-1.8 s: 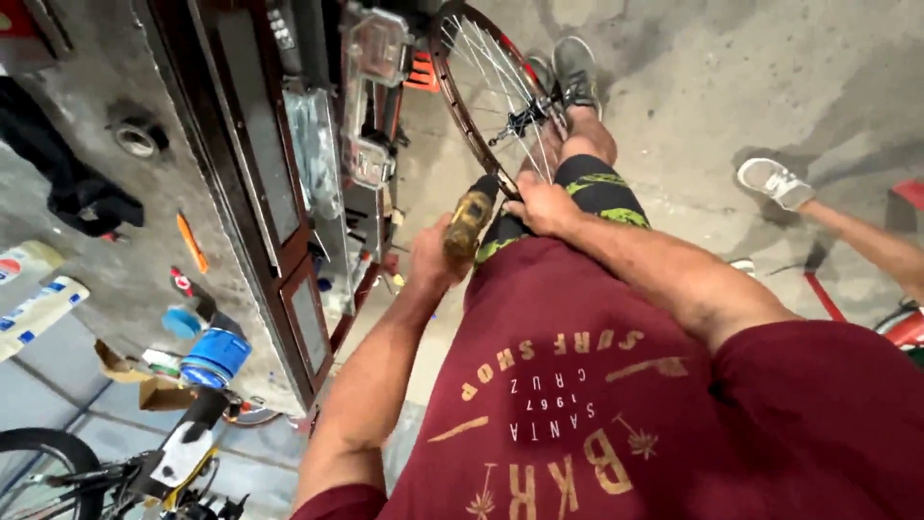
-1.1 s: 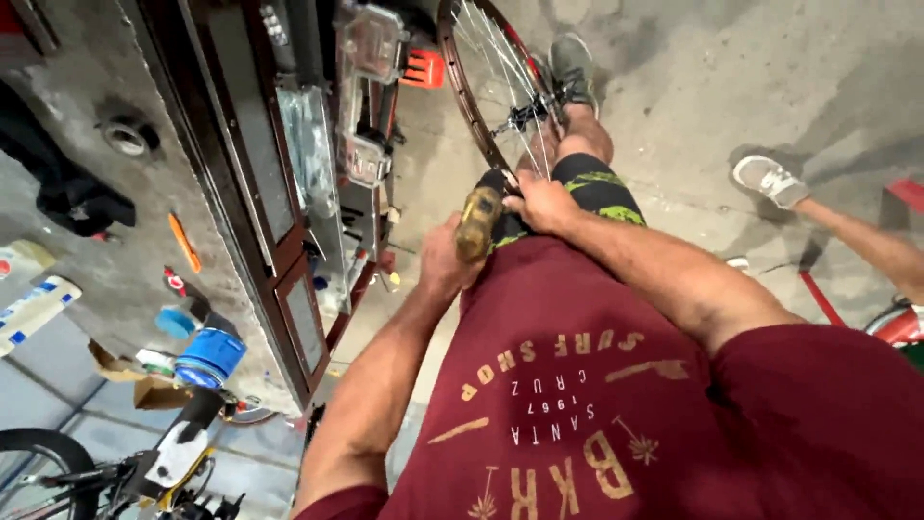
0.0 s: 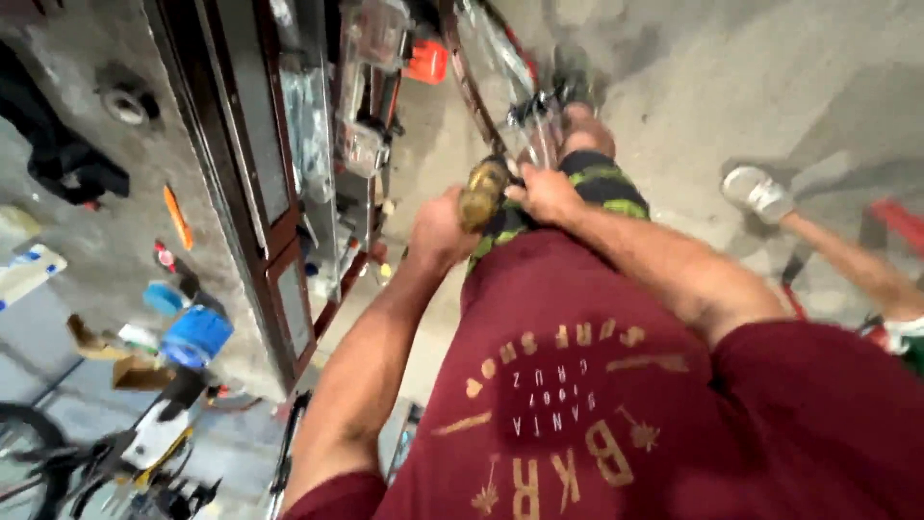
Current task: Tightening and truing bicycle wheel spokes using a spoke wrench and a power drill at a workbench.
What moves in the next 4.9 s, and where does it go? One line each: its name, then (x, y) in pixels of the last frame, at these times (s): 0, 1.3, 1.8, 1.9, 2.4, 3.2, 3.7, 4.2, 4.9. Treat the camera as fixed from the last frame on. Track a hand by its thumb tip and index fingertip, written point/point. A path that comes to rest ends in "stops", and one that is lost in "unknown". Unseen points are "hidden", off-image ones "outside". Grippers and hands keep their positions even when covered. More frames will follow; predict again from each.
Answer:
bicycle wheel with dark red rim: (508, 90) (584, 119) (614, 83) (610, 75) (534, 46) (478, 75) (516, 119) (530, 119) (422, 448)
yellow cordless drill: (484, 194) (414, 278) (381, 266) (365, 272) (224, 272) (125, 220) stops
red inner tube box: outside outside outside outside outside outside outside (163, 131) (414, 270)
left hand: (479, 243)/(466, 210) (435, 284)/(426, 285) (408, 274)/(391, 267) (391, 277)/(372, 263) (281, 274)/(229, 241) (25, 34)/outside (9, 32)/outside (195, 203)/(89, 114) (397, 344)/(354, 302)
right hand: (508, 195)/(525, 185) (650, 289)/(687, 298) (692, 277)/(728, 293) (701, 274)/(739, 295) (673, 66)/(681, 81) (473, 142)/(484, 127) (509, 139)/(493, 167) (524, 179)/(532, 169) (466, 301)/(488, 186)

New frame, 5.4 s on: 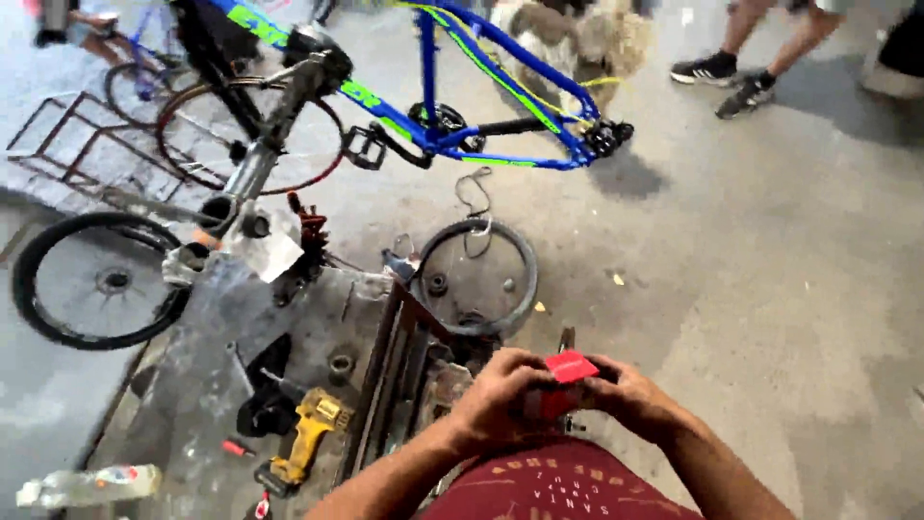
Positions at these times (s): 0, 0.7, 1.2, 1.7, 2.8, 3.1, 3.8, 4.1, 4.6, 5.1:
red inner tube box: (563, 384) (571, 383) (558, 326) (572, 328) (549, 329) (542, 334) (502, 332) (529, 354) (553, 363) (508, 305)
left hand: (556, 434)/(553, 380) (549, 416)/(544, 349) (541, 349)/(515, 297) (544, 347)/(515, 313) (530, 351)/(514, 323) (527, 357)/(512, 330) (512, 365)/(489, 284) (546, 397)/(530, 329) (542, 416)/(535, 318) (473, 303)/(468, 264)
right hand: (585, 382)/(556, 358) (588, 354)/(599, 359) (608, 332)/(589, 304) (606, 325)/(596, 295) (568, 348)/(574, 335) (560, 356)/(566, 339) (625, 313)/(573, 323) (622, 316)/(565, 321) (620, 340)/(555, 335) (579, 343)/(565, 306)

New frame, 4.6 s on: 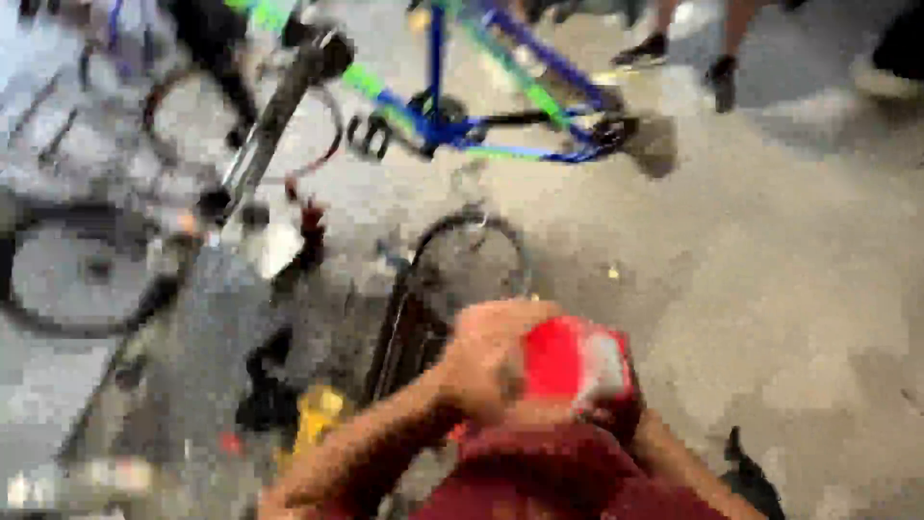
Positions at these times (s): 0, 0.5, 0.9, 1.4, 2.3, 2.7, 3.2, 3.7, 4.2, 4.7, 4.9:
red inner tube box: (575, 368) (535, 304) (495, 318) (386, 305) (228, 345) stops
black inner tube: hidden hidden hidden (504, 302) (609, 273) (613, 298) (620, 263) (678, 304) (715, 310) (689, 338) (700, 348)
left hand: (574, 426)/(564, 325) (497, 308)/(484, 266) (473, 325)/(445, 286) (344, 319)/(318, 296) (413, 306)/(381, 295) (597, 314)/(600, 280) (640, 318)/(621, 261) (618, 259)/(608, 241) (701, 286)/(698, 264) (694, 292)/(705, 286) (688, 292)/(696, 287)
right hand: (632, 342)/(565, 336) (590, 344)/(574, 306) (553, 312)/(538, 315) (544, 292)/(541, 290) (652, 260)/(653, 247) (673, 278)/(682, 267) (650, 291)/(666, 282) (765, 303)/(797, 287) (663, 331)/(710, 247) (678, 321)/(673, 295) (684, 321)/(681, 299)

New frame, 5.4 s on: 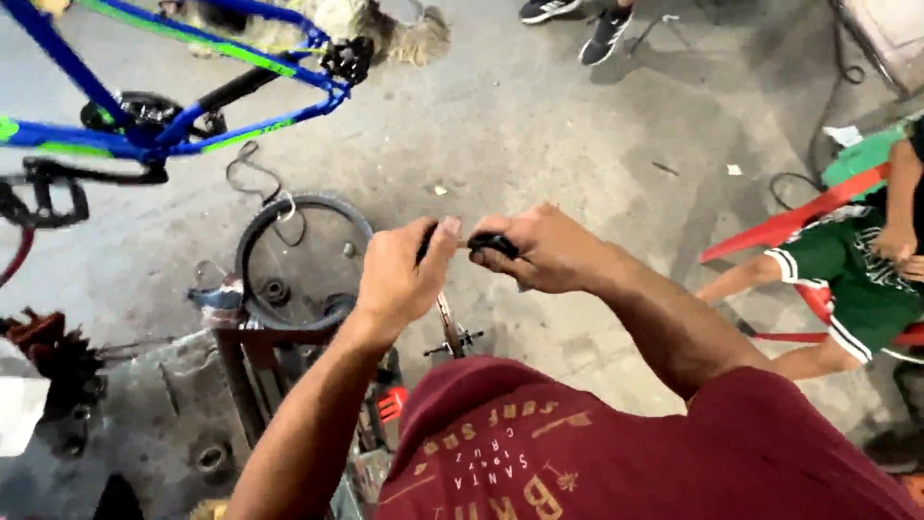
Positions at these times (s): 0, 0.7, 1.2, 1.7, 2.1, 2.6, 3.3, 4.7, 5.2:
black inner tube: (491, 246) (475, 274) (458, 311) (445, 314) (450, 307) (479, 289) (467, 294) (464, 303) (451, 271)
left hand: (456, 228)/(451, 248) (433, 260)/(435, 270) (417, 305)/(427, 322) (414, 318)/(410, 303) (395, 316)/(402, 313) (402, 383)/(406, 387) (419, 397)/(420, 399) (416, 405)/(417, 407) (187, 466)/(195, 492)
right hand: (473, 254)/(476, 255) (462, 283)/(458, 278) (453, 310)/(453, 304) (442, 324)/(444, 317) (455, 322)/(457, 309) (486, 327)/(493, 314) (491, 327)/(489, 314) (486, 307)/(490, 294) unknown

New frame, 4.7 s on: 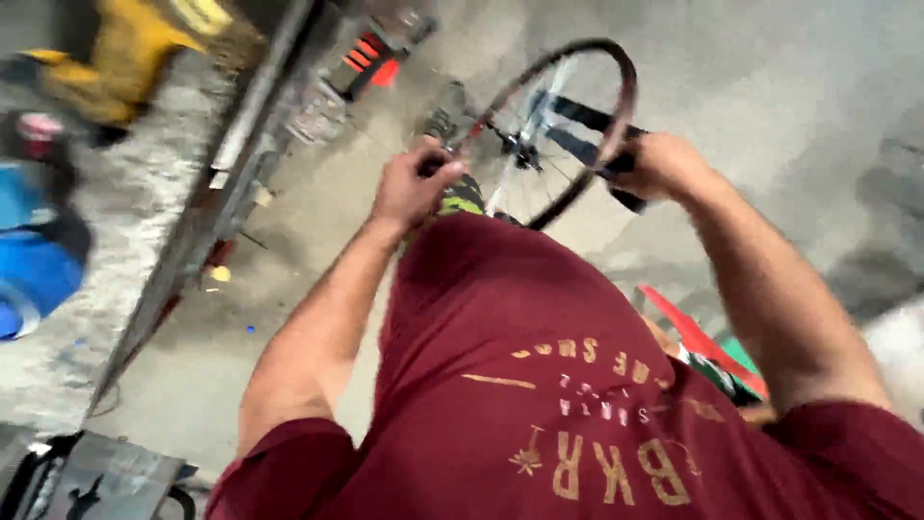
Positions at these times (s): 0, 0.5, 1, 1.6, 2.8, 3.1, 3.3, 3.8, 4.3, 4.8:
bicycle wheel with dark red rim: (541, 137) (541, 137) (541, 137) (541, 137) (541, 137) (555, 113) (541, 111) (522, 116) (558, 116) (553, 181)
black inner tube: (595, 144) (673, 137) (822, 122) (582, 203) hidden hidden outside hidden hidden hidden
roll of black tape: outside outside outside outside outside outside outside outside outside (398, 157)
left hand: (458, 160)/(451, 156) outside (615, 57)/outside unknown

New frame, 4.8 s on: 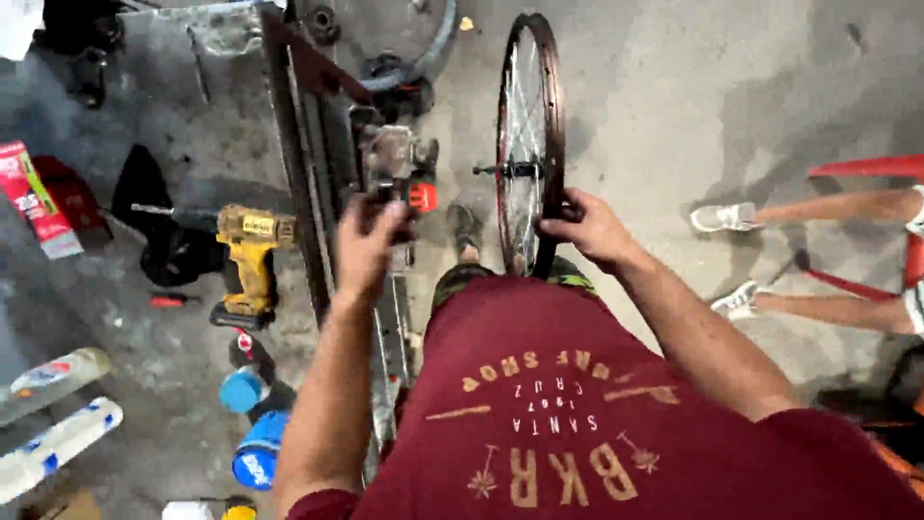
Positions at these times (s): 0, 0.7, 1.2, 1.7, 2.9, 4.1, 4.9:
bicycle wheel with dark red rim: (530, 152) (585, 198) (585, 193) (605, 185) (584, 193) (578, 191) (594, 181)
roll of black tape: (378, 209) (561, 205) (546, 212) (608, 258) (593, 239) (588, 239) (611, 209)
left hand: (403, 205)/(391, 193) (563, 228)/(546, 223) (550, 237)/(533, 234) (611, 285)/(598, 273) (597, 249)/(588, 232) (592, 248)/(578, 256) (615, 223)/(599, 217)
right hand: (539, 224)/(541, 195) (595, 220)/(596, 237) (592, 222)/(591, 223) (604, 250)/(594, 243) (597, 168)/(596, 167) (590, 158)/(578, 166) (598, 186)/(589, 202)

